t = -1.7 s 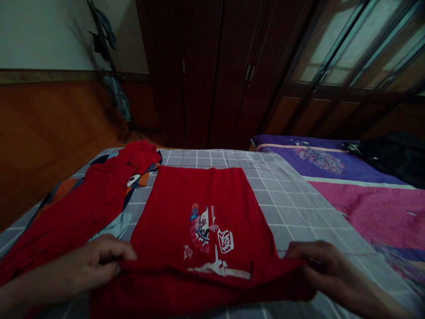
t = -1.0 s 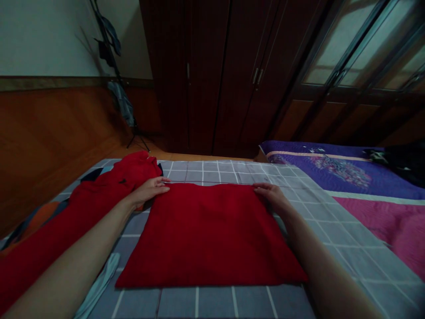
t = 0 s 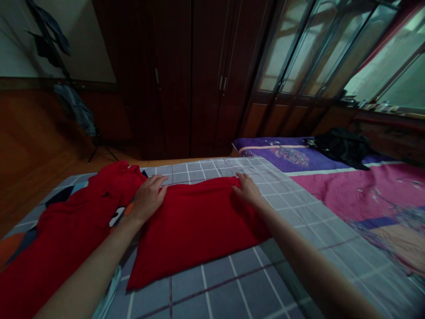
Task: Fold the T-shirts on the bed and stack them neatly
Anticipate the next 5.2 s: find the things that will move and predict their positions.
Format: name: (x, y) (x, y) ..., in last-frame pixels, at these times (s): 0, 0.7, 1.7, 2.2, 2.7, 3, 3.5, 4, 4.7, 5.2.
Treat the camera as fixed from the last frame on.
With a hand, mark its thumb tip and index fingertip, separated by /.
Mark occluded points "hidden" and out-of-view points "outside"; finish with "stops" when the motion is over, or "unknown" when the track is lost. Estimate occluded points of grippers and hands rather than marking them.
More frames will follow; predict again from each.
left hand: (167, 185)/(170, 178) (187, 212)/(187, 195) (186, 210)/(185, 193) (180, 203)/(180, 190) (184, 212)/(185, 196) (185, 211)/(185, 195) (189, 210)/(188, 194) (190, 210)/(189, 193) (201, 190)/(198, 179) (169, 220)/(166, 201)
right hand: (234, 187)/(236, 174) (185, 207)/(188, 191) (235, 211)/(239, 195) (129, 294)/(146, 246) unknown

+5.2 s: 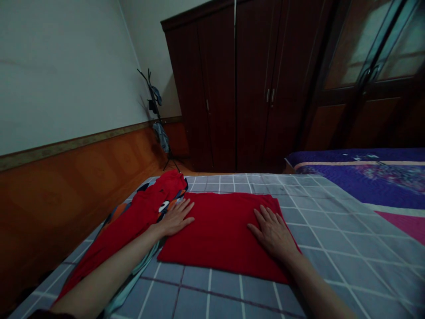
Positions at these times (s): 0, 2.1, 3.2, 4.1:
red T-shirt with printed graphic: (222, 230) (198, 223) (194, 220) (190, 223)
left hand: (193, 220)/(195, 205) (170, 210)/(177, 209) unknown
right hand: (249, 224)/(255, 210) (217, 203)/(216, 197) (182, 259)/(179, 237) (205, 245)/(199, 239)

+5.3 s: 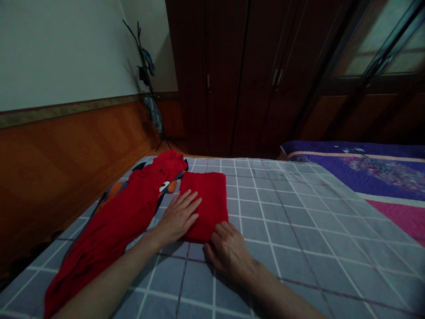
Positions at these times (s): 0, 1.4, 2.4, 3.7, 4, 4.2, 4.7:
red T-shirt with printed graphic: (206, 204) (202, 206) (200, 206) (339, 187) (327, 215) (326, 214) (322, 216)
left hand: (194, 215)/(200, 200) (204, 192)/(204, 180) (188, 198)/(185, 200) (310, 172)/(300, 156) (317, 221)/(295, 196) (317, 236)/(311, 213) (312, 245)/(319, 240)
right hand: (209, 243)/(211, 244) (197, 256)/(207, 218) (207, 240)/(208, 224) unknown

